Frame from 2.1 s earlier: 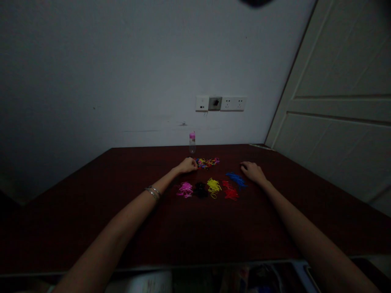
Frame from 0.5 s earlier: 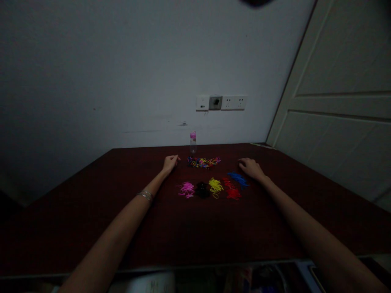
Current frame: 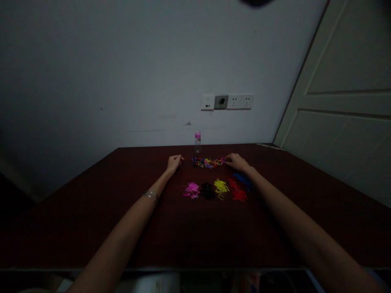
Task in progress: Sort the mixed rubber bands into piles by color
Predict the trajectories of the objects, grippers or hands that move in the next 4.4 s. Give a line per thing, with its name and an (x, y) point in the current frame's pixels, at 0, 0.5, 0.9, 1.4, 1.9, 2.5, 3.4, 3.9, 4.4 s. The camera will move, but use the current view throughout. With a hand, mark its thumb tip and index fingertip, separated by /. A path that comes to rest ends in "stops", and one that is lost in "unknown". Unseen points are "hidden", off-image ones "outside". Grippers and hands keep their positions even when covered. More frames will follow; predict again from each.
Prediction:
blue rubber band: hidden hidden (227, 162) (226, 161) (227, 169) (244, 176) hidden hidden hidden
black rubber band: hidden hidden hidden hidden hidden hidden hidden (194, 164) (203, 178)
left hand: (181, 155)/(183, 160) (181, 155)/(183, 160) (181, 155)/(183, 160) (181, 156)/(184, 160) (181, 156)/(184, 160) (182, 156)/(184, 161) (193, 165)/(193, 164) (194, 163)/(194, 163) (201, 178)/(202, 178)
right hand: (226, 162)/(225, 161) (226, 162)/(225, 162) (229, 162)/(228, 162) (226, 160)/(225, 161) (228, 169)/(227, 171) (244, 177)/(246, 177) (248, 173)/(249, 176) stops

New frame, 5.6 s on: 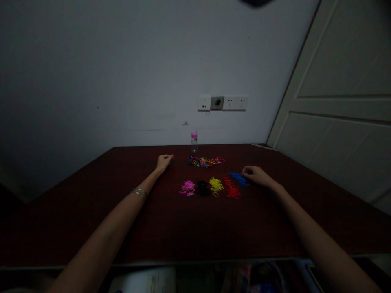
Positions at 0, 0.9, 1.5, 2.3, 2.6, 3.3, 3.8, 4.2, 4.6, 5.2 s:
black rubber band: hidden hidden (210, 168) (205, 182) hidden hidden hidden hidden hidden hidden
red rubber band: hidden hidden hidden hidden hidden hidden hidden (188, 166) (197, 168) (215, 175)
left hand: (174, 155)/(174, 159) (175, 156)/(174, 161) (175, 157)/(175, 161) (175, 157)/(175, 162) (175, 158)/(175, 162) (180, 164)/(178, 165) (188, 166)/(188, 165) (187, 165)/(188, 166) (196, 167)/(196, 168) (213, 174)/(214, 175)
right hand: (243, 174)/(243, 175) (210, 169)/(212, 168) (212, 168)/(213, 168) (206, 180)/(206, 181) (208, 174)/(207, 177) (238, 165)/(234, 165) stops

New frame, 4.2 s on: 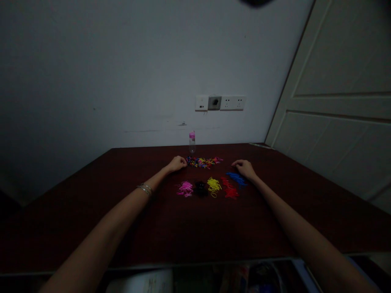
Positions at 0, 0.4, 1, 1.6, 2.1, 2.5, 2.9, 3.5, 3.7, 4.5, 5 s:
red rubber band: (186, 166) (195, 168) (213, 175) (226, 175) hidden hidden hidden hidden hidden hidden hidden
left hand: (186, 166)/(186, 166) (194, 168)/(194, 169) (211, 174)/(212, 176) (223, 174)/(224, 175) (216, 166)/(215, 168) (180, 154)/(182, 160) (175, 153)/(178, 159) stops
right hand: (237, 165)/(232, 166) (237, 166)/(232, 166) (237, 166)/(231, 166) (237, 165)/(231, 166) (237, 165)/(231, 166) (237, 166)/(232, 166) (236, 166)/(232, 166) (219, 163)/(216, 161) (220, 162)/(216, 161) (222, 163)/(219, 157) (223, 163)/(220, 157)

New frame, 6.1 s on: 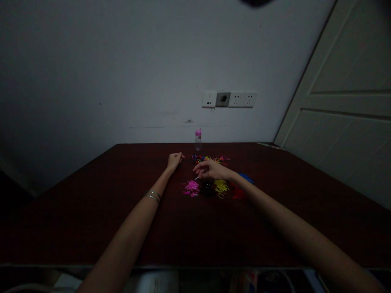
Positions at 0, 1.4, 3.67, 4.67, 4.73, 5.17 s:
right hand: (200, 178)/(194, 173) (248, 163)/(247, 161) (249, 164)/(247, 162) (249, 165)/(247, 162) (249, 165)/(247, 162) (235, 164)/(233, 163)

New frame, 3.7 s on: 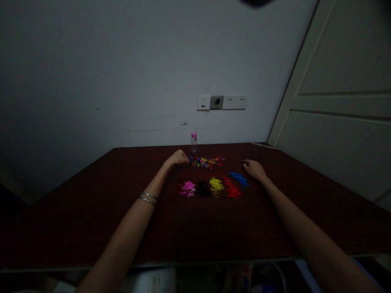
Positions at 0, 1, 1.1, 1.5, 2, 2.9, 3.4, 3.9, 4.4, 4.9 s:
red rubber band: hidden hidden hidden hidden (223, 164) (228, 177) hidden hidden hidden hidden
red rubber band: hidden hidden hidden hidden hidden hidden hidden hidden (202, 165) (233, 171)
right hand: (244, 164)/(242, 162) (244, 165)/(242, 162) (244, 165)/(242, 162) (230, 164)/(228, 163) (224, 165)/(224, 165) (231, 178)/(230, 179) (236, 167)/(235, 167) (239, 169)/(236, 168) stops

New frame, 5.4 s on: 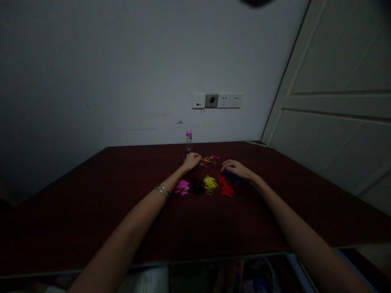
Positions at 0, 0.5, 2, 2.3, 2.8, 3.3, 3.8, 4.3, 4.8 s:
black rubber band: hidden hidden hidden hidden (184, 165) (181, 162) (180, 158) (183, 166) (195, 180)
left hand: (201, 157)/(202, 160) (184, 155)/(187, 158) (187, 164)/(187, 164) (185, 164)/(186, 164) (183, 164)/(185, 165) (179, 162)/(181, 163) (178, 157)/(180, 157) (179, 165)/(182, 167) (193, 179)/(194, 179)

